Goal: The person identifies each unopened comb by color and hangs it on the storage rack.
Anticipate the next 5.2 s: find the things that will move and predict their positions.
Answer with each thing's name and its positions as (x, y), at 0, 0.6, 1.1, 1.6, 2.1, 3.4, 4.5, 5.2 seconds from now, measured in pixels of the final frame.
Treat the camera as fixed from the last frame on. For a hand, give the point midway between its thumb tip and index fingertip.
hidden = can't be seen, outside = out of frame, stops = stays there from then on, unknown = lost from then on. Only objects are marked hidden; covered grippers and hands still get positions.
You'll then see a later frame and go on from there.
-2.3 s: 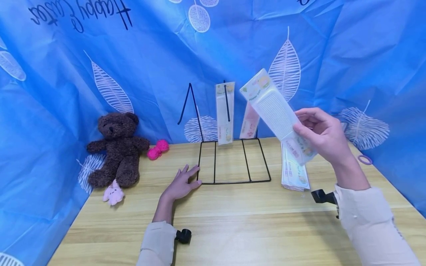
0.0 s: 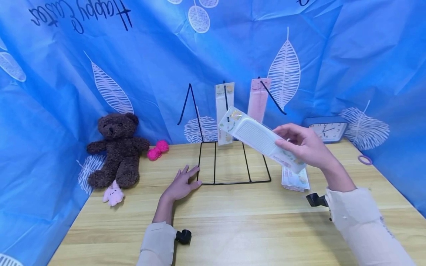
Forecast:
packaged pale green comb: (261, 140) (255, 134) (252, 130) (248, 126) (246, 122) (242, 116) (223, 120) (223, 120)
right hand: (276, 138) (271, 134) (266, 129) (262, 125) (258, 122) (253, 117) (254, 122) (266, 130)

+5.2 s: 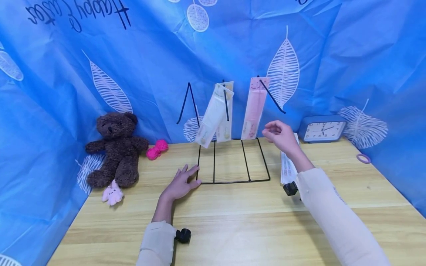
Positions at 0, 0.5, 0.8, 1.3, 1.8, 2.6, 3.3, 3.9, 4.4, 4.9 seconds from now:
packaged pale green comb: (288, 166) (288, 166) (288, 166) (288, 166) (288, 166) (296, 159) (301, 154) (306, 140) (305, 132) (303, 121)
right hand: (265, 129) (280, 135) (287, 138) (299, 144) (300, 150) (303, 154) (307, 148) (313, 134) (315, 128) (316, 121)

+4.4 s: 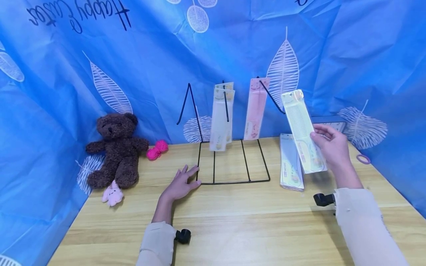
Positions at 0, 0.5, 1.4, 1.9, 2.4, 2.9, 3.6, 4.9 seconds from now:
packaged pale green comb: (304, 132) (303, 122) (299, 109) (296, 109) (286, 113) (270, 127) (264, 141) (254, 140)
right hand: (314, 129) (316, 121) (317, 112) (314, 113) (306, 118) (289, 130) (282, 140) (267, 140)

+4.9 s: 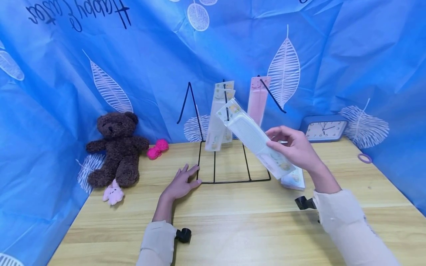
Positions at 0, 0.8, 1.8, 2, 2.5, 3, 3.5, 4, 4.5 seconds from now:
packaged pale green comb: (255, 139) (247, 136) (239, 129) (239, 127) (236, 125) (234, 122) (233, 120) (232, 119) (231, 118)
right hand: (268, 139) (258, 138) (251, 131) (250, 129) (247, 127) (245, 125) (243, 123) stops

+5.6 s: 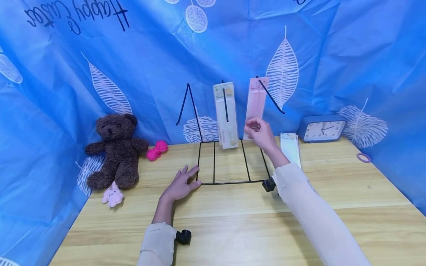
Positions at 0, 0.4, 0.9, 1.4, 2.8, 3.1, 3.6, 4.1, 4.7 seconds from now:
packaged pale green comb: (290, 151) (290, 151) (290, 151) (290, 151) (290, 151) (295, 160) (298, 157) (298, 149) (297, 138)
right hand: (246, 126) (256, 131) (272, 137) (289, 143) (300, 155) (303, 155) (304, 151) (304, 141) (306, 131)

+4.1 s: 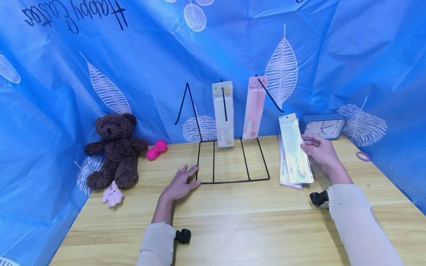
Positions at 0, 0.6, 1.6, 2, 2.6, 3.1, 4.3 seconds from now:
packaged pale green comb: (296, 149) (295, 138) (297, 119) (298, 110) (291, 109) (288, 111) (256, 138)
right hand: (303, 140) (305, 130) (313, 115) (319, 108) (314, 108) (308, 110) (277, 132)

